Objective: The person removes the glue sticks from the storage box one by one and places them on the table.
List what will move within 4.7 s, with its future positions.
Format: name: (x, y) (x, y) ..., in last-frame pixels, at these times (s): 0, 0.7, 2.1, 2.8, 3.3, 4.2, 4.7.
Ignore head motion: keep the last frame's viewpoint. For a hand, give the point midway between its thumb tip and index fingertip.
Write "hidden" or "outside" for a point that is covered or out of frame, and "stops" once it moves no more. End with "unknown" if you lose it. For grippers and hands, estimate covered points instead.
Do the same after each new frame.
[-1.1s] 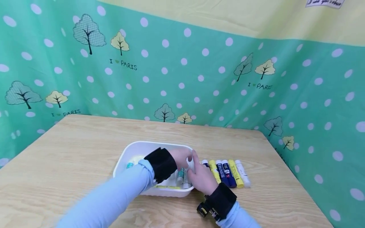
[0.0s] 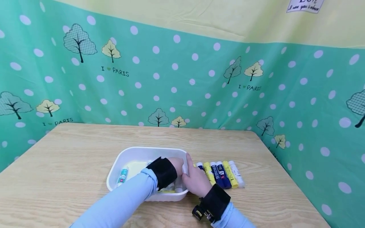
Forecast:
white glue stick: (179, 186) (171, 186) (150, 178) (97, 168) (102, 178) (104, 180) (104, 180)
left hand: (175, 177) (176, 175) (167, 160) (103, 158) (108, 165) stops

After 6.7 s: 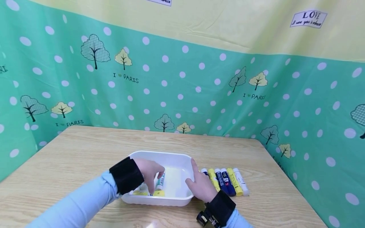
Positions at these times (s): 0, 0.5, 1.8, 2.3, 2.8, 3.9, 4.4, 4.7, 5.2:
yellow glue stick: (149, 193) (154, 193) (158, 184) (159, 173) (152, 160) (108, 157) (106, 169) (103, 177) (103, 179)
left hand: (153, 189) (150, 194) (155, 187) (158, 175) (154, 161) (111, 151) (108, 164) (107, 171) (106, 171)

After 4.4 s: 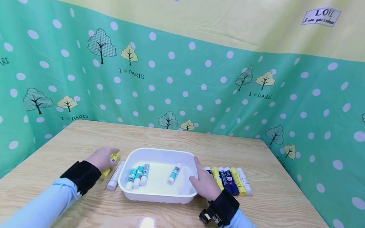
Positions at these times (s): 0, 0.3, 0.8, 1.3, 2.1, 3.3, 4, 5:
yellow glue stick: (111, 163) (108, 172) (107, 173) stops
left hand: (112, 159) (111, 165) (110, 166) (110, 163) (112, 155) (176, 147) (180, 170) unknown

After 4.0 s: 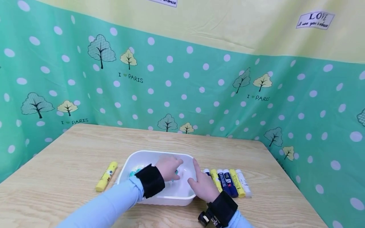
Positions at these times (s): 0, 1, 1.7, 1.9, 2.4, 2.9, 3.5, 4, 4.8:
teal and white glue stick: (176, 172) hidden (174, 175) (174, 175) (175, 171) (164, 158) (124, 156) (104, 165) (99, 171)

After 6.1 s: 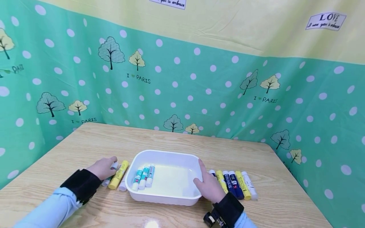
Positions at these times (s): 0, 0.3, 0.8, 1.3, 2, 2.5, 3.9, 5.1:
teal and white glue stick: (150, 176) (150, 176) (150, 176) (150, 176) (150, 176) (150, 176) (154, 181) (161, 166)
left hand: (112, 168) (112, 165) (117, 154) (119, 152) (166, 152) (161, 167) (158, 175) (161, 169)

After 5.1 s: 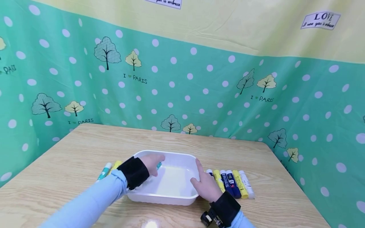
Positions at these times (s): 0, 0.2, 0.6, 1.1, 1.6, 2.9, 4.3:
teal and white glue stick: (158, 166) (155, 162) (141, 153) (110, 155) (95, 164) (100, 172) (97, 178)
left hand: (158, 170) (155, 164) (142, 156) (113, 156) (96, 164) (102, 169) (111, 153)

